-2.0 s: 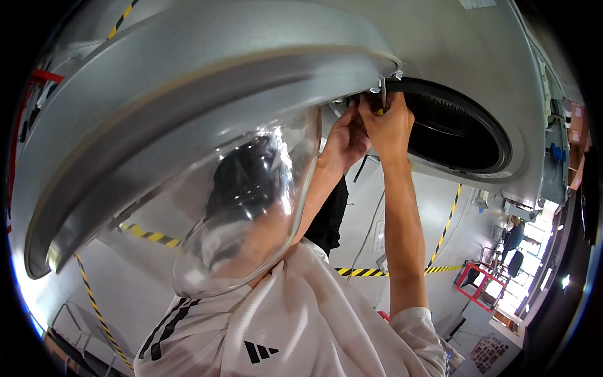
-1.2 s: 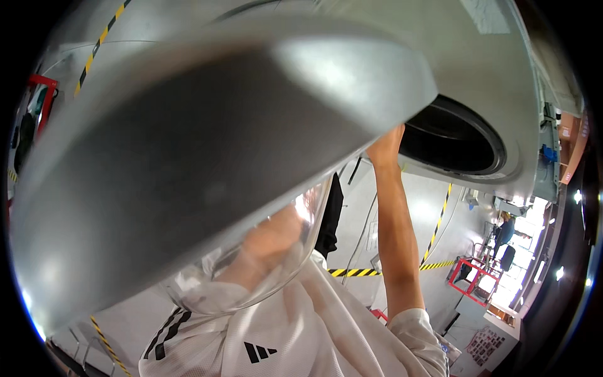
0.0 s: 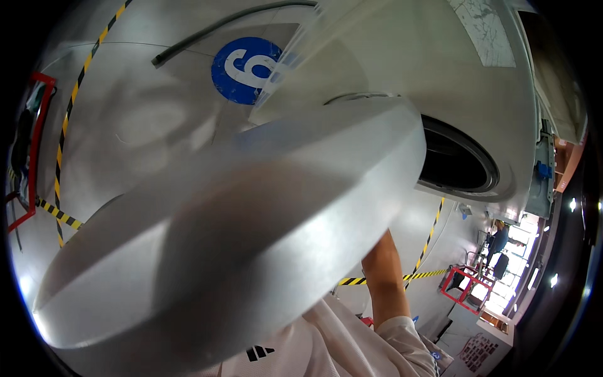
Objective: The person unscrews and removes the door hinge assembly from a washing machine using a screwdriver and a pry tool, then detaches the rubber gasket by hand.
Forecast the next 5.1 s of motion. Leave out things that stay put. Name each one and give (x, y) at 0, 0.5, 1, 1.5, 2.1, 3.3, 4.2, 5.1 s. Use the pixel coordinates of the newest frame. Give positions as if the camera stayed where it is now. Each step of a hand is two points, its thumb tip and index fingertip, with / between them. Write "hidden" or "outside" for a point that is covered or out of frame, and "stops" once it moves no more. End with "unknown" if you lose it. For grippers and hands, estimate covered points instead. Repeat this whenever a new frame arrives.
flat-blade pry screwdriver: hidden hidden hidden (387, 146) hidden (386, 113) (387, 125) (390, 128)
left hand: (339, 127)/(354, 126) (341, 127)/(354, 127) (336, 124)/(350, 124) (339, 118)/(356, 121) (341, 120)/(354, 122) (347, 114)/(360, 120) (335, 128)/(345, 131) (335, 133)/(339, 131)
right hand: (344, 126)/(358, 125) (349, 126)/(362, 122) (346, 125)/(361, 121) (357, 131)/(365, 128) (351, 121)/(368, 118) (360, 115)/(375, 120) (362, 118)/(370, 115) (355, 116)/(369, 119)

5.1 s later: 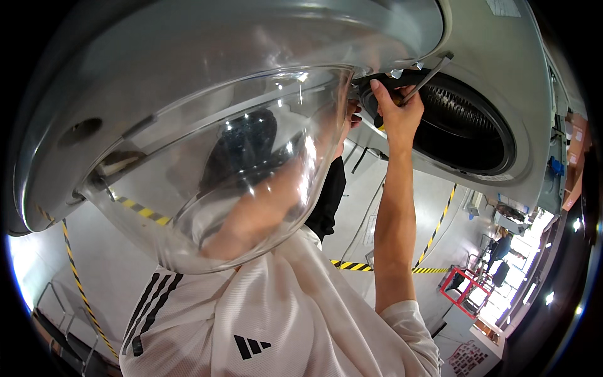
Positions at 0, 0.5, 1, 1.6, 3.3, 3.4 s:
flat-blade pry screwdriver: (409, 96) (406, 89) (404, 92) (386, 132) (304, 263) (304, 262)
left hand: (353, 102)/(357, 101) (363, 103)/(356, 95) (358, 108)/(355, 96) (353, 101)/(352, 96) (358, 89)/(347, 86) (358, 88)/(346, 86)
right hand: (374, 81)/(388, 87) (374, 81)/(388, 81) (374, 81)/(388, 87) (368, 127)/(368, 125) (299, 259)/(298, 260) (297, 259)/(296, 260)

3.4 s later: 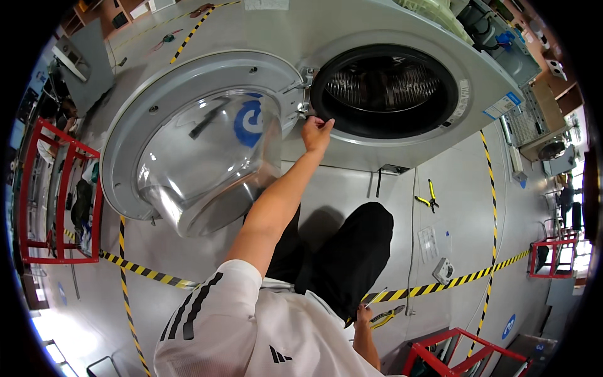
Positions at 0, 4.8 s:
flat-blade pry screwdriver: (369, 303) (341, 256)
left hand: (331, 120)/(323, 124) (326, 133)/(322, 121)

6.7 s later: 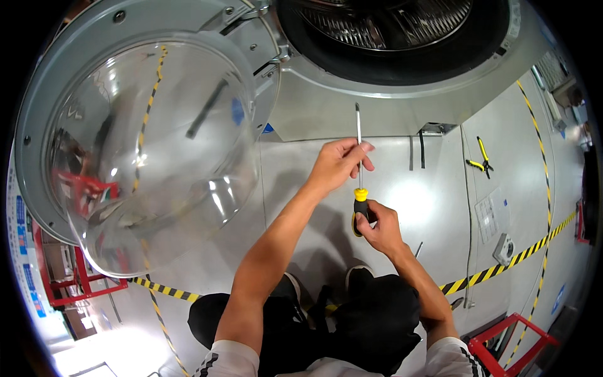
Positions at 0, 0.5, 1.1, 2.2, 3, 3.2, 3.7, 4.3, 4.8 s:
yellow and black Phillips screwdriver: (361, 196) (328, 164) (316, 155) (313, 154) (298, 155) (293, 152) (273, 160) (282, 155) (290, 155)
left hand: (368, 146)/(371, 151) (313, 93)/(330, 94) (305, 83)/(324, 84) (301, 82)/(319, 84) (304, 83)/(321, 91) (304, 81)/(322, 92) (292, 84)/(322, 91) (300, 81)/(318, 89) (290, 80)/(313, 85)
right hand: (356, 215)/(363, 212) (354, 180)/(325, 182) (340, 173)/(314, 176) (336, 175)/(307, 177) (313, 182)/(307, 179) (345, 169)/(298, 183) (292, 202)/(307, 201) (287, 209)/(297, 182) (293, 210)/(302, 184)

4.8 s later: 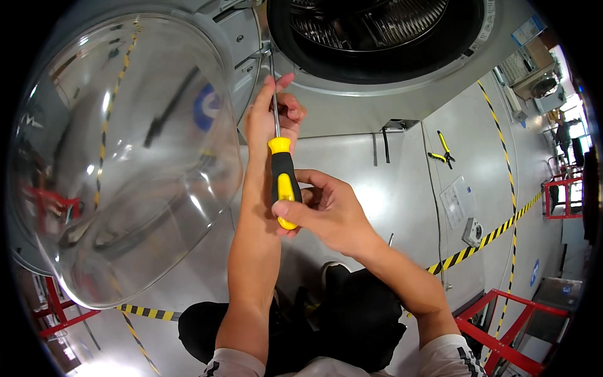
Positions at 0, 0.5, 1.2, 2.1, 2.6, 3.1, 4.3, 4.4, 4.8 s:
yellow and black Phillips screwdriver: (280, 147) (296, 141) (300, 136) (303, 139) (304, 134) (299, 138) (309, 130) (300, 137) (297, 138)
left hand: (268, 75)/(288, 81) (276, 74)/(291, 79) (274, 75)/(288, 75) (284, 72)/(295, 75) (274, 69)/(285, 73) (272, 70)/(284, 72) stops
right hand: (279, 207)/(281, 181) (292, 194)/(289, 181) (328, 168)/(307, 161) (314, 181)/(318, 170) (317, 183)/(324, 160) (300, 199)/(315, 161) (337, 173)/(318, 154) (341, 167)/(303, 174) (328, 175)/(313, 165)

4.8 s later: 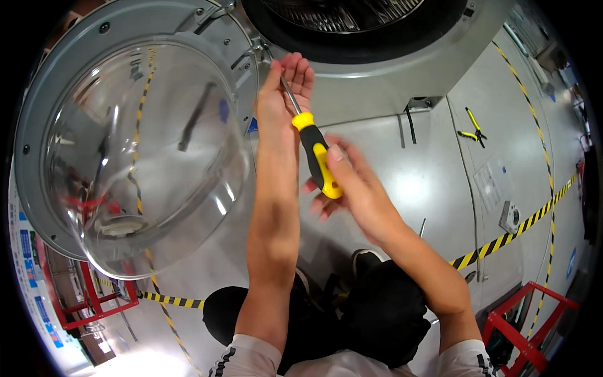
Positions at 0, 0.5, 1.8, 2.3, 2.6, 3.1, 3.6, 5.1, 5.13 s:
yellow and black Phillips screwdriver: (303, 123) (311, 125) (323, 133) (341, 134) (339, 133) (341, 133) (357, 146) (296, 66) (297, 66)
left hand: (271, 63)/(288, 59) (276, 64)/(291, 63) (277, 58)/(283, 58) (273, 52)/(277, 50) (270, 51)/(275, 49) (270, 55)/(276, 56) (277, 77)/(277, 73) (247, 8)/(276, 12) (248, 8)/(277, 11)
right hand: (326, 153)/(323, 147) (324, 162)/(315, 156) (340, 159)/(331, 152) (363, 156)/(351, 151) (360, 157)/(348, 152) (363, 157)/(351, 151) (388, 170)/(375, 157) (325, 133)/(300, 76) (324, 133)/(300, 75)

